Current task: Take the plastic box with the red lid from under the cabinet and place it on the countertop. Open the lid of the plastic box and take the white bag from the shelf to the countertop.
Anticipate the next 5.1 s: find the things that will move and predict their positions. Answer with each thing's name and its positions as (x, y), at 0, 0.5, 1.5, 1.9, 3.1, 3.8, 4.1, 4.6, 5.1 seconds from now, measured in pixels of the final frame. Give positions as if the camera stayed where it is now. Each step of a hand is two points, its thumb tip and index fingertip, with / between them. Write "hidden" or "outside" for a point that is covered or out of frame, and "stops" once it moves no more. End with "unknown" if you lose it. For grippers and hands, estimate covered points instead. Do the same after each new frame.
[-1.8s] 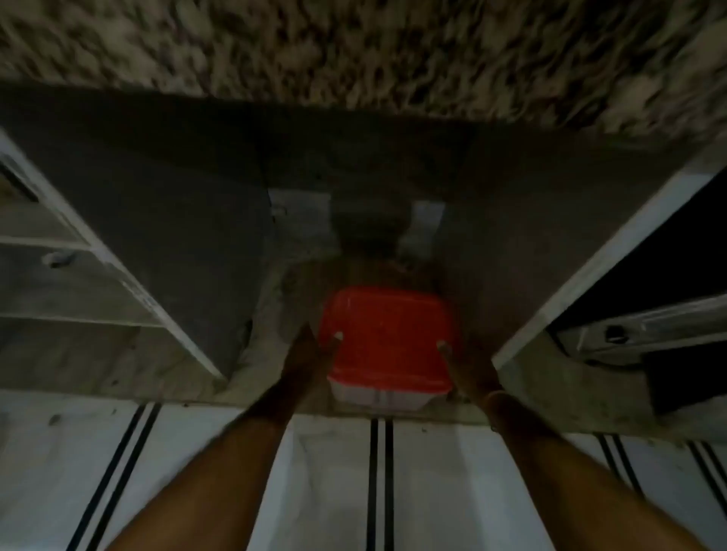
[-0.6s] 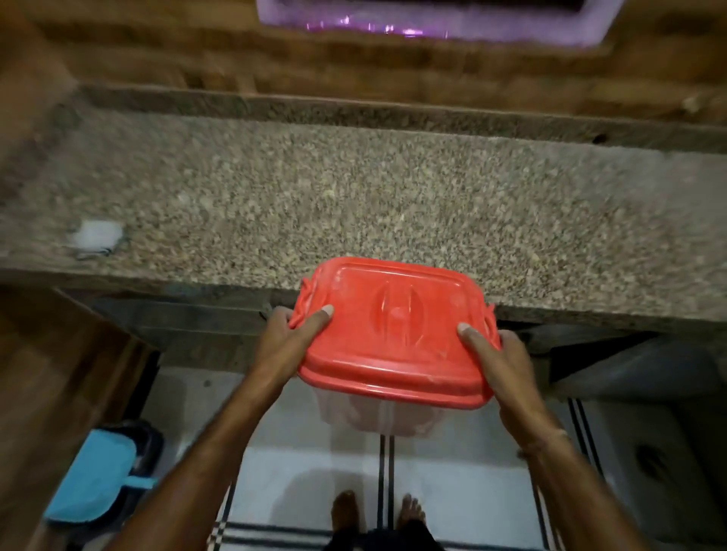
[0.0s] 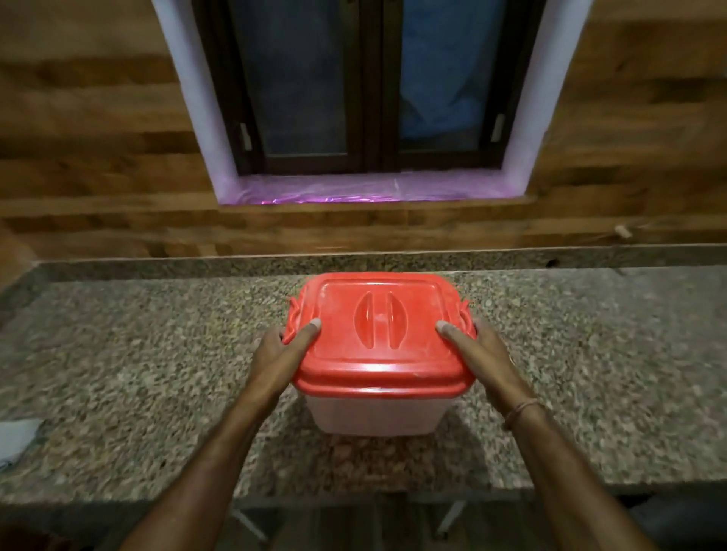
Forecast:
clear plastic box: (379, 384) (381, 346) (352, 328) stops
red plastic lid: (381, 331) (376, 326) (368, 326) (365, 312) (473, 375) (483, 372) (487, 364) stops
left hand: (317, 320)/(307, 349) (290, 287)/(312, 315) (300, 281)/(292, 278) (289, 268)/(275, 259) (466, 295)/(427, 266) (454, 290)/(417, 263) (363, 293)/(327, 265) (88, 280)/(46, 254) outside
right hand: (439, 325)/(440, 326) (431, 277)/(435, 298) (422, 278)/(421, 284) (406, 272)/(416, 264) (537, 348)/(550, 353) (518, 327)/(533, 319) (439, 268)/(446, 255) (188, 227)/(195, 211) outside

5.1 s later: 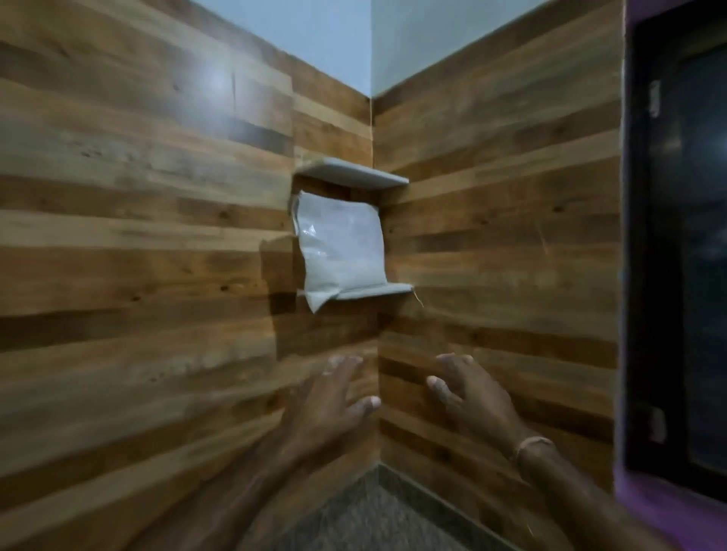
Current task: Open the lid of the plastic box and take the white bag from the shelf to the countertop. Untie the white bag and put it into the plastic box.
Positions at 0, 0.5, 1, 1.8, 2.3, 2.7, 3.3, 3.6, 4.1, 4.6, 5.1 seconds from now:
white zippered bag: (341, 248) (341, 248) (335, 260) (415, 398) outside outside outside outside outside outside outside
left hand: (380, 395)/(364, 355) (318, 208)/(304, 184) (311, 194)/(306, 195) (369, 307)/(360, 315) outside outside outside outside outside outside outside
right hand: (429, 378)/(433, 357) (356, 220)/(353, 202) (354, 215)/(356, 213) (457, 336)/(479, 344) outside outside outside outside outside outside outside

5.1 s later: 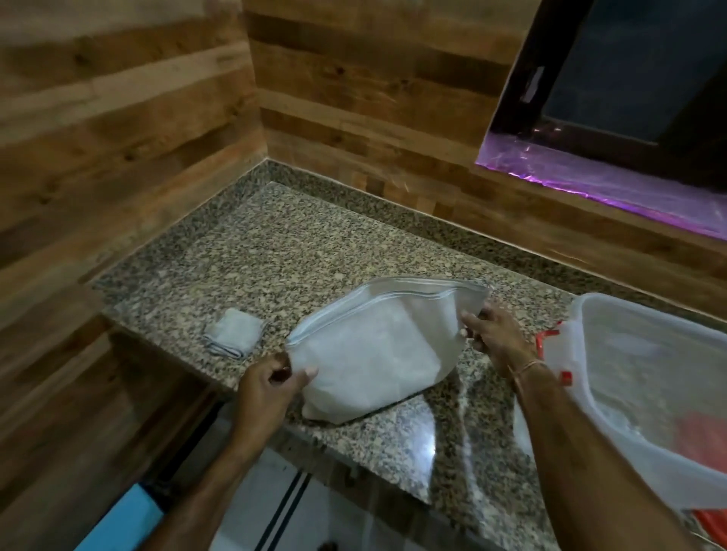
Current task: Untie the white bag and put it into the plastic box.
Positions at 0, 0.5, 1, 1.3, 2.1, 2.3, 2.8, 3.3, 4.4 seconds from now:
white zippered bag: (381, 352) (380, 353) (390, 375) (386, 382) (382, 390) (380, 390) (370, 391) (360, 370) (697, 338)
left hand: (314, 371)/(309, 370) (294, 357)/(300, 377) (270, 346)/(290, 374) (292, 391)/(300, 373) (310, 357)/(303, 382) (326, 374)/(318, 390) (323, 375)/(316, 375) (321, 347)/(312, 353) (643, 343)/(637, 338)
right hand: (461, 313)/(459, 312) (473, 321)/(471, 338) (494, 317)/(469, 335) (467, 351)/(458, 337) (451, 347)/(457, 368) (443, 361)/(451, 355) (411, 349)/(421, 355) (415, 352)/(429, 352) outside

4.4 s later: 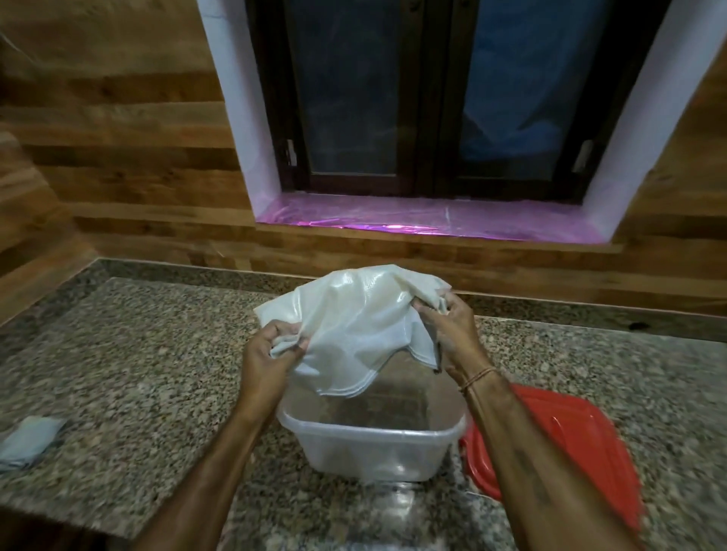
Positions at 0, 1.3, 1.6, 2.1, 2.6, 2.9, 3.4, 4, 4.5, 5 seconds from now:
white zippered bag: (358, 324) (356, 341) (356, 341) (355, 344) (357, 340) (369, 345) (378, 340) (383, 338) (379, 334) (387, 333)
left hand: (308, 341)/(304, 338) (302, 313)/(289, 308) (305, 319)/(298, 318) (304, 322)/(298, 314) (296, 329)/(285, 315) (300, 320)/(286, 309) (318, 306)/(305, 289) (366, 281)/(356, 292) (353, 274)/(350, 286) (418, 239)/(409, 249)
right hand: (409, 305)/(415, 297) (407, 307)/(405, 314) (365, 346)/(416, 319) (414, 295)/(442, 295) (429, 302)/(428, 295) (442, 307)/(449, 299) (442, 286)/(448, 286) (457, 303)/(448, 285) (448, 325)/(444, 321) (447, 327)/(455, 329)

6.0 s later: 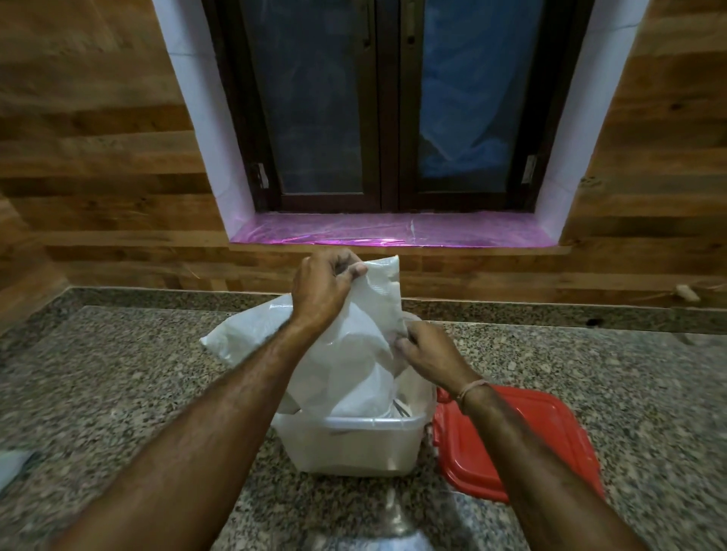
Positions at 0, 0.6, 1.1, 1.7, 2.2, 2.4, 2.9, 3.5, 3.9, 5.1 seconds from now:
white zippered bag: (338, 343) (347, 343) (336, 351) (341, 348) (338, 360) (335, 351) (335, 362) (340, 363) (341, 358) (349, 354)
left hand: (364, 262)/(361, 269) (364, 267)/(357, 277) (288, 311)/(276, 315) (288, 301)/(286, 269) (283, 302)/(280, 300) (281, 310)/(275, 304) (289, 307)/(285, 300) (302, 318)/(297, 297) (288, 314)/(285, 310) (350, 312)/(338, 297)
right hand: (392, 332)/(388, 343) (401, 282)/(397, 285) (359, 271)/(375, 238) (330, 300)/(345, 300) (309, 314)/(326, 315) (318, 296)/(337, 296) (318, 304)/(333, 305) (314, 311)/(326, 308) (321, 307)/(330, 298) (397, 288)/(401, 289)

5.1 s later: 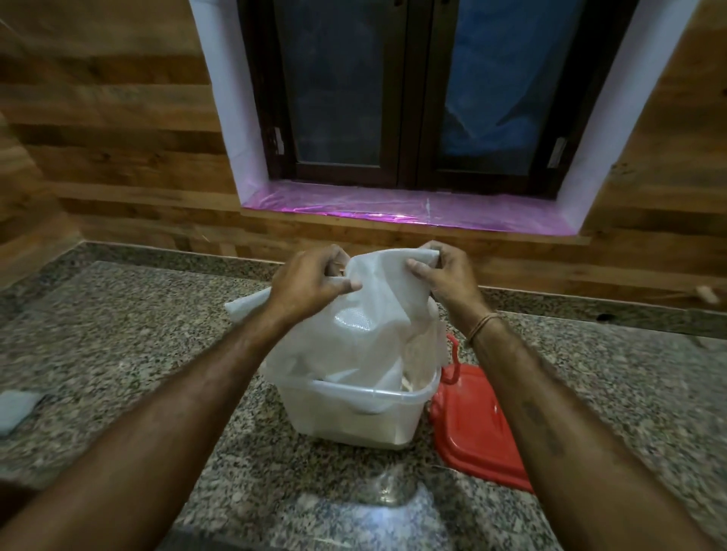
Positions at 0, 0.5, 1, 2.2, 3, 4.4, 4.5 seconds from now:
white zippered bag: (354, 324) (354, 308) (358, 301) (346, 299) (350, 289) (353, 271) (350, 260)
left hand: (360, 281)/(349, 266) (325, 244)/(323, 255) (298, 260)/(278, 253) (278, 290)/(279, 291) (297, 321)/(293, 306) (278, 279)/(277, 272) (275, 271)/(276, 261)
right hand: (408, 262)/(413, 263) (406, 301)/(404, 287) (420, 282)/(415, 275) (423, 297)/(429, 302) (425, 291)/(423, 285) (424, 270)/(423, 269) (419, 255)/(420, 258)

